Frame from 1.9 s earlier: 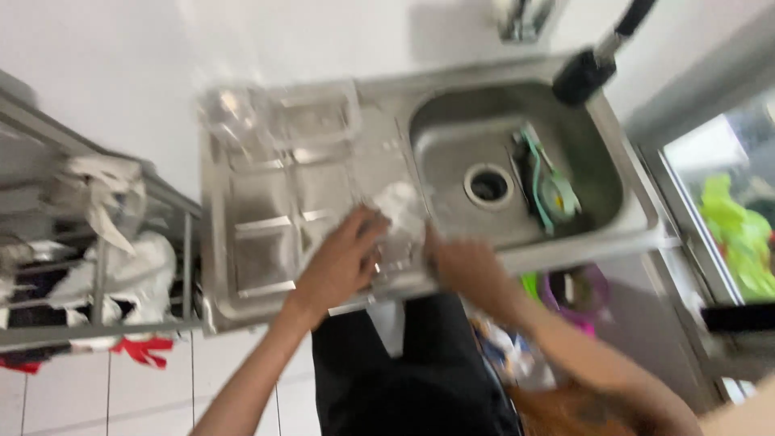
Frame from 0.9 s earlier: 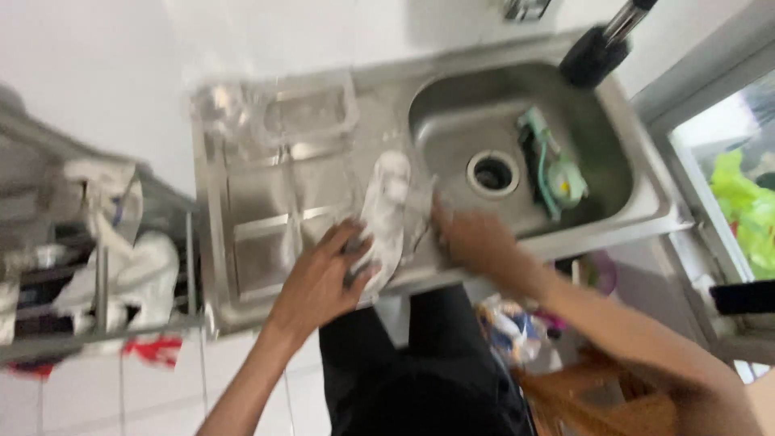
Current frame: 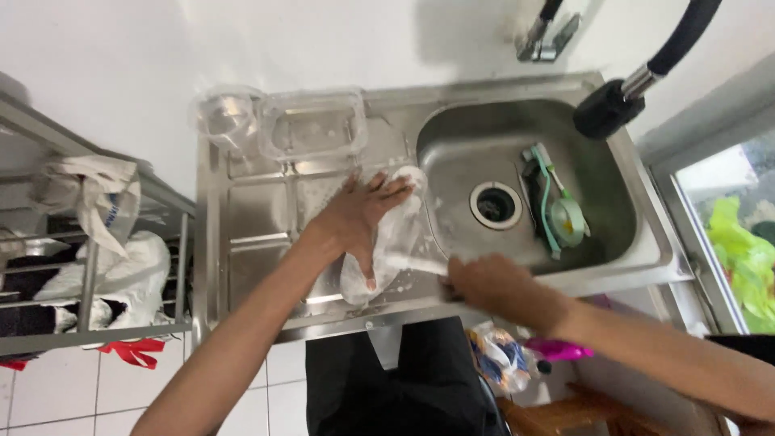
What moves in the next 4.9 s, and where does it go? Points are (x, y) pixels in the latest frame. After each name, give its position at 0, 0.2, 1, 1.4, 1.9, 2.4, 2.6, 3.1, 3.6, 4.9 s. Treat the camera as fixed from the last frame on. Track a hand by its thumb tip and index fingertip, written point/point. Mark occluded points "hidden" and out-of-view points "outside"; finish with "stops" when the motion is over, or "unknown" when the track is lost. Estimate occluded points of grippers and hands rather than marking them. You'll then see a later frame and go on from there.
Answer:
white toothbrush: (434, 266) (440, 226) (447, 208) (437, 256) (441, 222) (451, 254) (475, 219) (438, 257) (433, 244) (435, 213)
left hand: (372, 285)/(412, 190) (379, 288)/(415, 188) (390, 285)/(412, 183) (395, 288)/(413, 184) stops
right hand: (464, 306)/(463, 286) (465, 277)/(461, 258) (483, 218)/(485, 229) (473, 262)/(476, 260) (473, 230)/(482, 232) (490, 256)/(484, 257) (506, 232)/(492, 223) (469, 265)/(447, 257) (461, 260)/(442, 247) (463, 231)/(446, 218)

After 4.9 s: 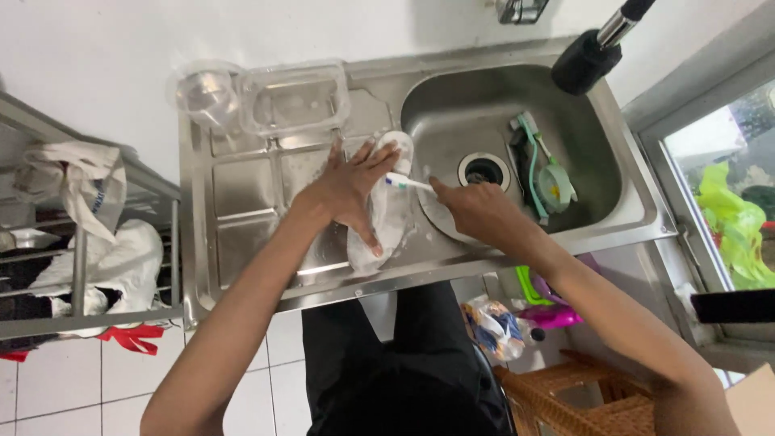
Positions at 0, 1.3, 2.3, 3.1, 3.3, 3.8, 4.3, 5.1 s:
pink and grey shoe insole: (384, 203) (381, 206) (380, 212) (375, 200) (382, 206) (378, 205) (381, 206) (440, 180)
white toothbrush: (421, 185) (422, 192) (421, 197) (390, 248) (398, 222) (428, 214) (425, 202) (553, 182)
left hand: (387, 260)/(400, 154) (384, 264)/(395, 154) (372, 252)/(391, 157) (358, 217)/(390, 157) (358, 228)/(394, 159) (356, 230)/(395, 161) (362, 218)/(394, 154) (473, 139)/(487, 107)
right hand: (449, 201)/(433, 189) (462, 208)/(446, 199) (459, 230)/(430, 190) (414, 269)/(393, 252) (442, 246)/(407, 217) (467, 231)/(443, 215) (452, 221)/(437, 209) (558, 202)/(554, 187)

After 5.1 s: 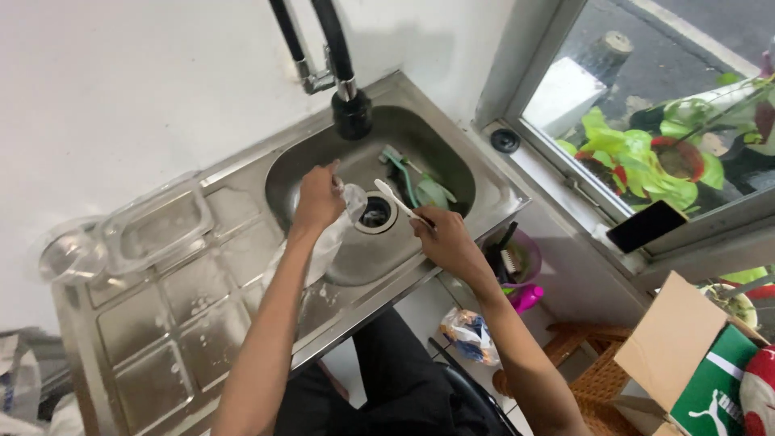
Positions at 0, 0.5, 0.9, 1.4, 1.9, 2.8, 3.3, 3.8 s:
pink and grey shoe insole: (325, 240) (353, 165) (352, 186) (360, 178) (377, 184) (362, 171) (382, 157) (359, 172)
white toothbrush: (403, 207) (371, 89) (363, 60) (383, 108) (402, 155) (378, 157) (399, 156) (385, 153)
chrome faucet handle: (329, 63) (338, 72) (346, 80) (332, 88) stops
left hand: (336, 194)/(336, 164) (324, 142)/(316, 128) (331, 147)/(339, 135) (342, 162)/(350, 175) (362, 145)/(378, 139) (336, 144)/(334, 148) (367, 145)/(368, 155) (363, 174)/(347, 139)
right hand: (413, 222)/(408, 210) (358, 95)/(357, 98) (352, 75)/(342, 71) (361, 168)/(364, 165) (376, 156)/(382, 147) (366, 169)/(359, 173) (381, 138)/(382, 167) (370, 148)/(380, 154)

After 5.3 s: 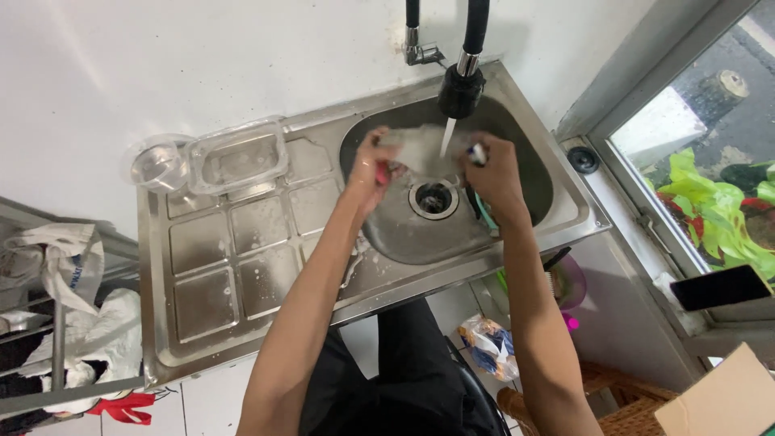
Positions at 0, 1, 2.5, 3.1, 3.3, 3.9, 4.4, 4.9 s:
pink and grey shoe insole: (421, 150) (425, 159) (456, 158) (435, 147) (434, 147) (439, 164) (434, 154) (440, 173)
white toothbrush: (477, 154) (453, 161) (491, 149) (501, 184) stops
left hand: (398, 147)/(389, 127) (430, 174)/(429, 141) (466, 145)/(463, 111) (408, 88)/(402, 97) (426, 124)/(401, 105) (438, 165)/(450, 166) (428, 140)/(431, 148) (446, 140)/(431, 140)
right hand: (461, 153)/(459, 146) (440, 137)/(437, 120) (494, 148)/(490, 138) (432, 165)/(437, 180) (457, 167)/(463, 187) (445, 150)/(445, 131) (437, 159)/(461, 135) (422, 162)/(439, 138)

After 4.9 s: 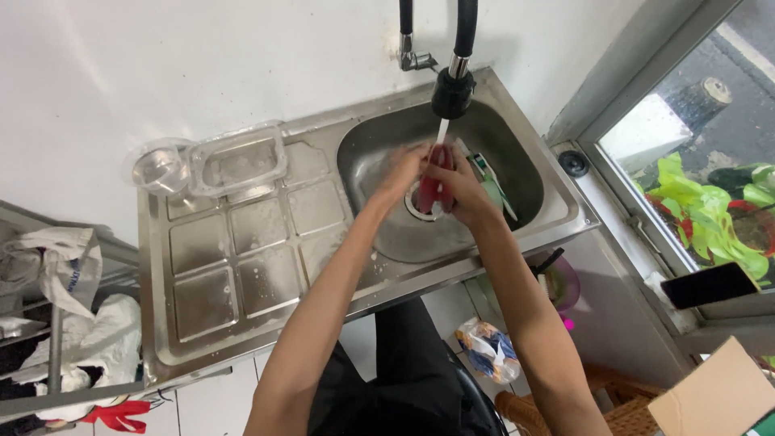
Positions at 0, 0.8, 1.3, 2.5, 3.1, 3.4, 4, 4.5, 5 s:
pink and grey shoe insole: (436, 176) (475, 171) (434, 185) (396, 187) (409, 172) (423, 191) (436, 187) (395, 174) (437, 198)
left hand: (441, 143)/(427, 144) (421, 168)/(422, 165) (454, 144)/(446, 151) (380, 136)/(371, 139) (414, 195)/(413, 145) (398, 198)/(414, 194) (392, 209)/(405, 183) (351, 213)/(358, 184) (392, 198)/(414, 183)
right hand: (419, 164)/(435, 142) (474, 137)/(468, 161) (444, 137)/(425, 163) (378, 193)/(388, 156) (412, 173)/(407, 182) (456, 193)/(442, 189) (460, 180)/(452, 171) (453, 168)/(451, 167) (437, 63)/(451, 65)

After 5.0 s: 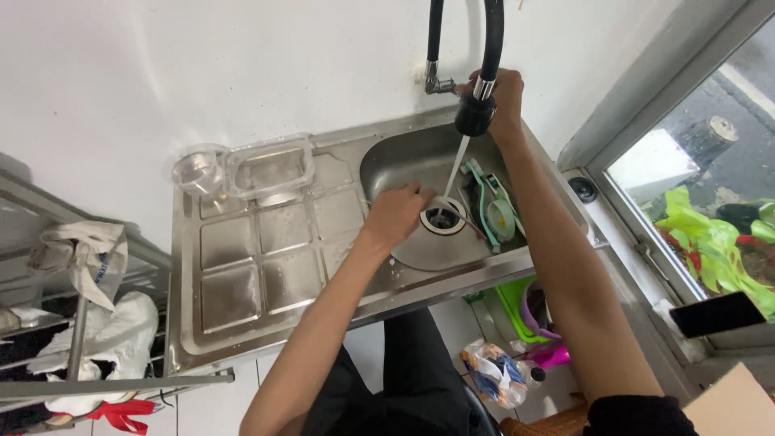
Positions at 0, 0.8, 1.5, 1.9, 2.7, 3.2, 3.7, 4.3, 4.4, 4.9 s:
pink and grey shoe insole: (453, 210) (446, 213) (442, 210) (431, 206) (426, 196) (302, 223) (248, 257) (163, 274) (136, 291) outside
chrome faucet handle: (460, 88) (453, 70) (453, 70) (453, 70) (453, 70) (453, 70) (453, 70) (453, 70) (453, 70) hidden
left hand: (410, 208)/(432, 194) (432, 211)/(425, 205) (412, 214)/(415, 210) (390, 222)/(409, 194) (381, 196)/(397, 184) (255, 231)/(255, 216) (212, 267)/(210, 258) (107, 300)/(118, 296) (76, 322)/(87, 315) outside
right hand: (457, 86)/(470, 88) (470, 102)/(474, 94) (456, 205)/(454, 207) (443, 205)/(437, 207) (466, 213)/(458, 199) (354, 215)/(348, 207) (288, 240)/(289, 234) (300, 248)/(293, 239) (292, 258)/(284, 248) (215, 311)/(210, 304)

